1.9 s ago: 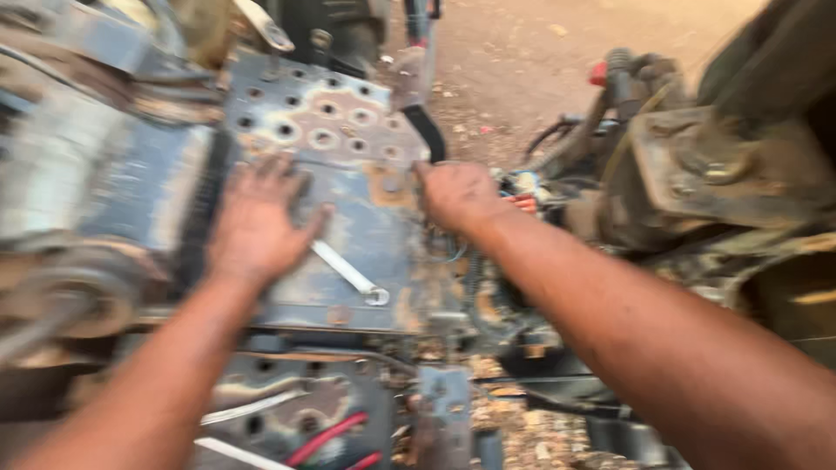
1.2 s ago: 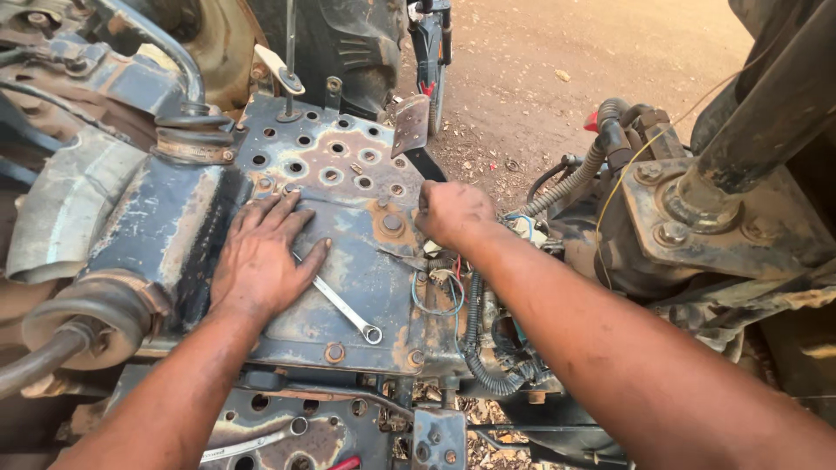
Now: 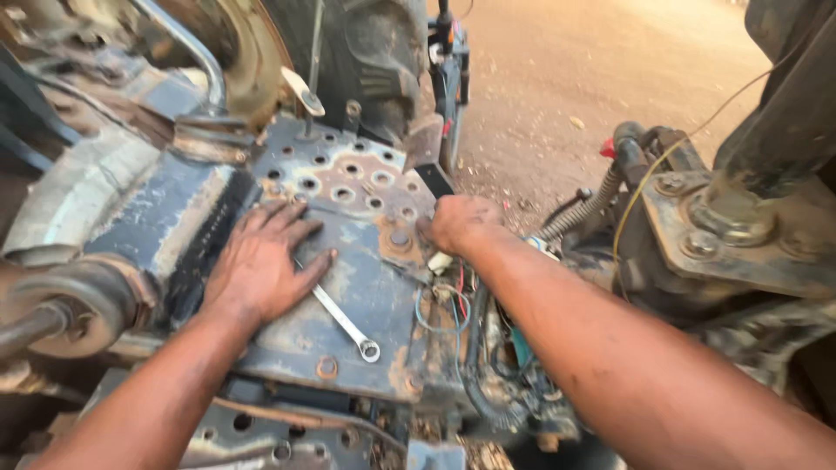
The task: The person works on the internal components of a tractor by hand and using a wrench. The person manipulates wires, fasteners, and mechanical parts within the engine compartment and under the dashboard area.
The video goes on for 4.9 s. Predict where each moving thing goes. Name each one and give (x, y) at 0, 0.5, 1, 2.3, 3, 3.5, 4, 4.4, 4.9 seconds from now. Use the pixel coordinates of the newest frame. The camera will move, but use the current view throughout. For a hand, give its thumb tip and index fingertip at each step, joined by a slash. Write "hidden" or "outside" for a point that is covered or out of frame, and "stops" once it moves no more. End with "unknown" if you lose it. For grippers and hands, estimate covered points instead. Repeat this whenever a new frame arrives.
left hand: (330, 256)/(315, 222) (404, 235)/(387, 217) (389, 229)/(386, 210) (395, 233)/(377, 218) (389, 234)/(379, 216) (390, 235)/(374, 216) (388, 237)/(372, 217) stops
right hand: (415, 223)/(446, 220) (418, 234)/(439, 214) (426, 220)/(429, 210) (419, 243)/(445, 223) (419, 235)/(438, 229) (416, 231)/(438, 228) (411, 239)/(438, 230) stops

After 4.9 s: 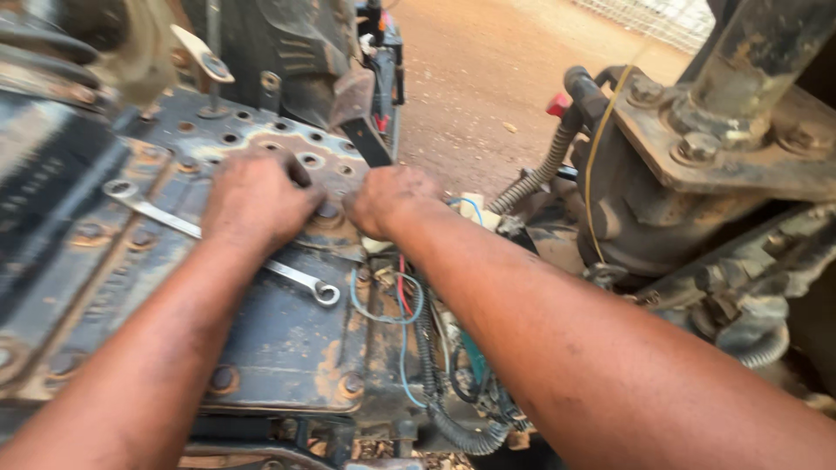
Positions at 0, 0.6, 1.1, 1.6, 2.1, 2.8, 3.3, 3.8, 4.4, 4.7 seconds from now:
silver double ring wrench: (219, 242) (219, 242) (219, 242) (219, 242) (227, 236) (321, 262) (288, 264) (214, 227) (328, 267) (234, 251)
left hand: (320, 192)/(296, 179) (317, 189)/(302, 178) (323, 183)/(296, 169) (257, 177)/(262, 164) (278, 170)/(276, 169) (303, 164)/(296, 162) (305, 169)/(298, 170) (300, 168)/(303, 176) (312, 176)/(305, 177) (310, 179)/(306, 177)
right hand: (348, 197)/(380, 193) (348, 193)/(379, 197) (341, 192)/(386, 193) (242, 186)/(252, 167) (254, 257)/(257, 243) (318, 248)/(296, 261) (294, 248)/(274, 265) (210, 214)/(189, 222) (334, 251)/(317, 262) (242, 237)/(228, 243)

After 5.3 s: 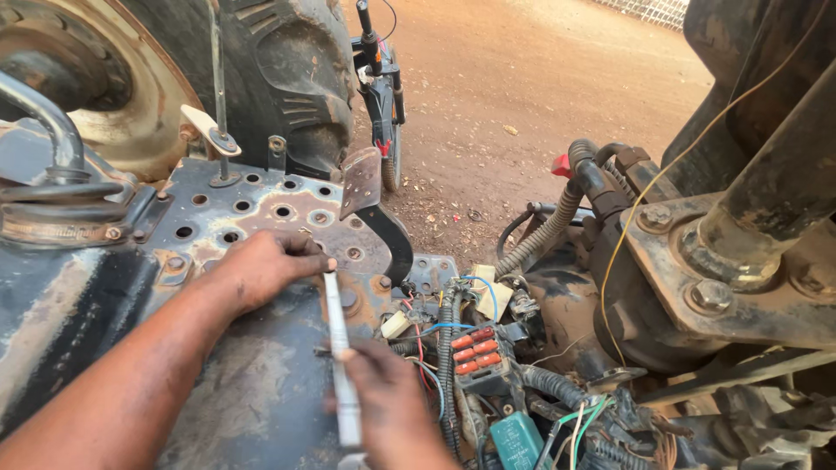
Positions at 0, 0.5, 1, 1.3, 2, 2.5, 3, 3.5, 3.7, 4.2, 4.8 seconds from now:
silver double ring wrench: (341, 359) (256, 315) (350, 367) (355, 362) (280, 353) (336, 363) (308, 360) (266, 349) (289, 351) (311, 340) (283, 335)
left hand: (333, 266)/(326, 265) (326, 264)/(320, 259) (330, 273)/(319, 272) (328, 270)/(319, 271) (331, 270)/(327, 268) (330, 270)/(320, 266) (337, 272)/(331, 273) (323, 271)/(314, 265) (295, 288)/(290, 248) (282, 285)/(278, 249) (269, 272)/(268, 260)
right hand: (347, 354)/(338, 350) (229, 319)/(205, 331) (351, 362)/(335, 370) (361, 356)/(348, 355) (291, 344)/(273, 352) (324, 364)/(293, 372) (302, 361)/(269, 361) (276, 329)/(249, 321) (311, 324)/(290, 318) (343, 315)/(331, 315) (329, 304)/(307, 300)

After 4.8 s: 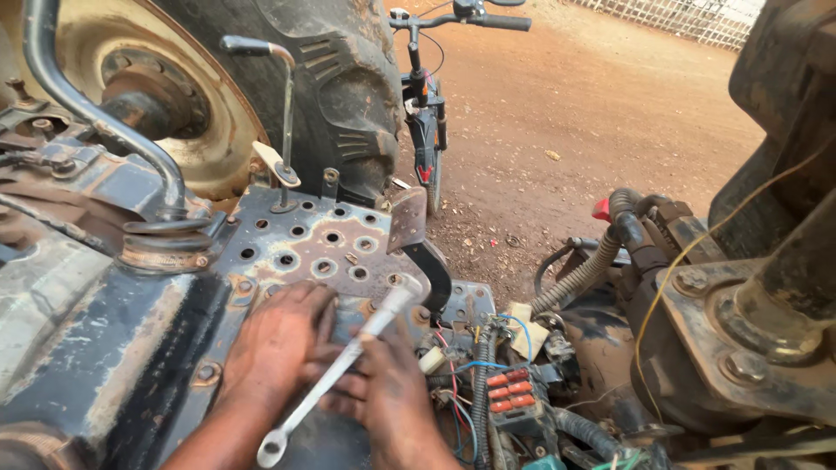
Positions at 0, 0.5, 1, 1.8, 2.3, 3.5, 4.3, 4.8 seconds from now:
silver double ring wrench: (340, 366) (331, 412) (349, 401) (343, 400) (318, 400) (356, 362) (332, 318) hidden
left hand: (330, 305)/(328, 292) (349, 328)/(333, 292) (368, 330)/(349, 305) (361, 328)/(344, 303) (352, 328)/(336, 308) (421, 321)/(414, 326) (414, 317)/(413, 308) (436, 340)/(428, 330)
right hand: (383, 339)/(362, 332) (347, 340)/(370, 331) (443, 330)/(458, 313) (419, 327)/(450, 308) (428, 320)/(448, 313) (428, 277)/(429, 286) (422, 275)/(432, 291) (421, 276)/(429, 284)

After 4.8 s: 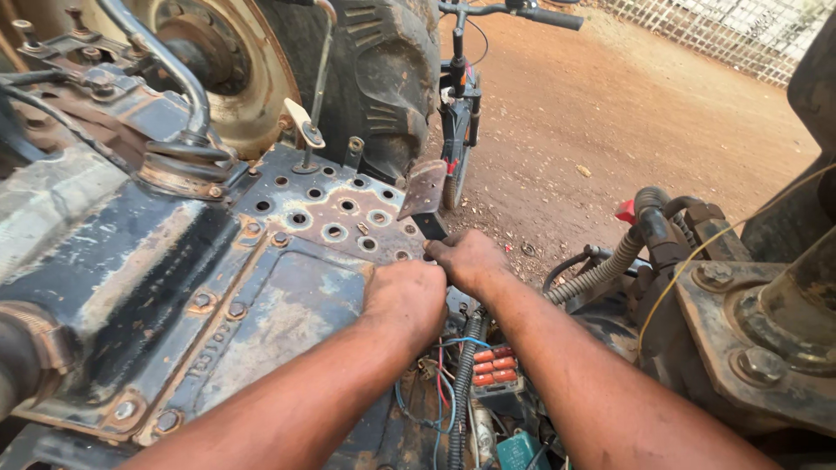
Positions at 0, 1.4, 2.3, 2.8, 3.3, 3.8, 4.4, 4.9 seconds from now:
silver double ring wrench: hidden hidden hidden (372, 336) (355, 325) (358, 335) (362, 345) (409, 353)
left hand: (431, 307)/(425, 297) (429, 298)/(421, 286) (416, 290)/(410, 277) (420, 291)/(415, 278) (412, 297)/(411, 290) (414, 300)/(413, 291) (437, 280)/(436, 271) (430, 277)/(432, 273)
right hand: (428, 245)/(434, 256) (418, 248)/(429, 263) (416, 234)/(426, 260) (412, 237)/(425, 255) (421, 243)/(426, 254) (419, 242)/(426, 264) (399, 302)/(413, 298) outside/(346, 448)

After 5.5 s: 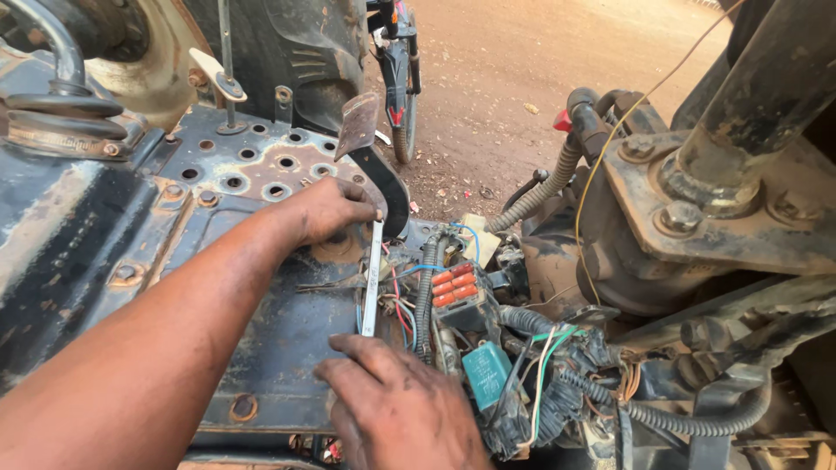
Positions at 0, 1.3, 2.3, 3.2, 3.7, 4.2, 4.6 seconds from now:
silver double ring wrench: (371, 300) (278, 277) (298, 231) (206, 266) (212, 289) (215, 373) outside
wiring harness with fuse box: (465, 320) (465, 320) (465, 320) (500, 279) (464, 262) (444, 279) (455, 340)
small rusty bolt: (379, 218) (335, 204) (361, 207) (345, 217) (345, 217) hidden hidden
left hand: (375, 218)/(372, 218) (96, 190)/(141, 179) (291, 233)/(302, 222) (257, 251)/(251, 244) (279, 284)/(282, 260) (284, 330)/(272, 334) (153, 466)/(162, 447)
right hand: (347, 413)/(333, 378) (138, 331)/(158, 311) (114, 281)/(135, 215) (442, 223)/(455, 204) (438, 171)/(446, 165) (422, 199)/(413, 188) (373, 331)/(377, 266)

